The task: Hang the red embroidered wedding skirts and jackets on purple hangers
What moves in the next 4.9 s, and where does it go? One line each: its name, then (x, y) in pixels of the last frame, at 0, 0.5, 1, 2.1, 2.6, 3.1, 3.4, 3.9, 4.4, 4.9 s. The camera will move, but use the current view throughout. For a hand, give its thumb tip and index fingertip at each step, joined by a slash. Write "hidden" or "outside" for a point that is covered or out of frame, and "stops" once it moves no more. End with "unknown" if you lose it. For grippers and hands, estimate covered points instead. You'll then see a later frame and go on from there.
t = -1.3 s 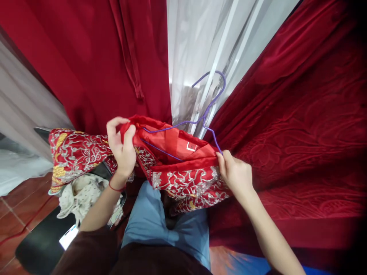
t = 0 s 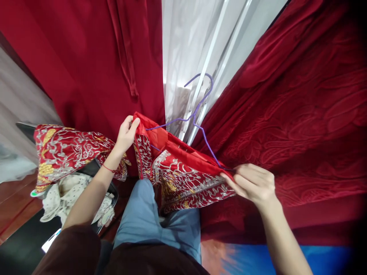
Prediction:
purple hanger: (192, 120) (196, 121) (194, 121) (197, 121) (197, 122) (198, 122) (198, 122) (198, 120) (202, 110) (199, 121)
left hand: (141, 119)/(138, 125) (148, 113)/(144, 122) (133, 120)/(132, 129) (161, 138)/(150, 131) (161, 139)/(151, 134) (155, 135)/(152, 134) (153, 135)/(152, 134) (152, 135)/(152, 135) (153, 135)/(153, 134) (152, 137)/(151, 137)
right hand: (222, 175)/(238, 187) (234, 158)/(252, 169) (209, 163)/(225, 167) (171, 165)/(172, 150) (166, 157)/(158, 156) (166, 157)/(164, 154) (156, 160)/(160, 162) (168, 157)/(166, 155) (158, 124)/(161, 130) (152, 125)/(152, 115)

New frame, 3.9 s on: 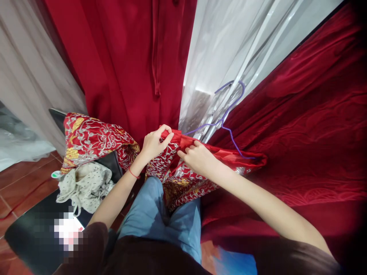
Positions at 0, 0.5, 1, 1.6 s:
red embroidered skirt: (189, 174) (192, 171) (191, 172) (194, 166)
purple hanger: (220, 125) (226, 114) (221, 125) (220, 126)
right hand: (184, 156)/(182, 154) (186, 123)/(187, 129) (178, 124)/(178, 114) (264, 156)/(263, 162)

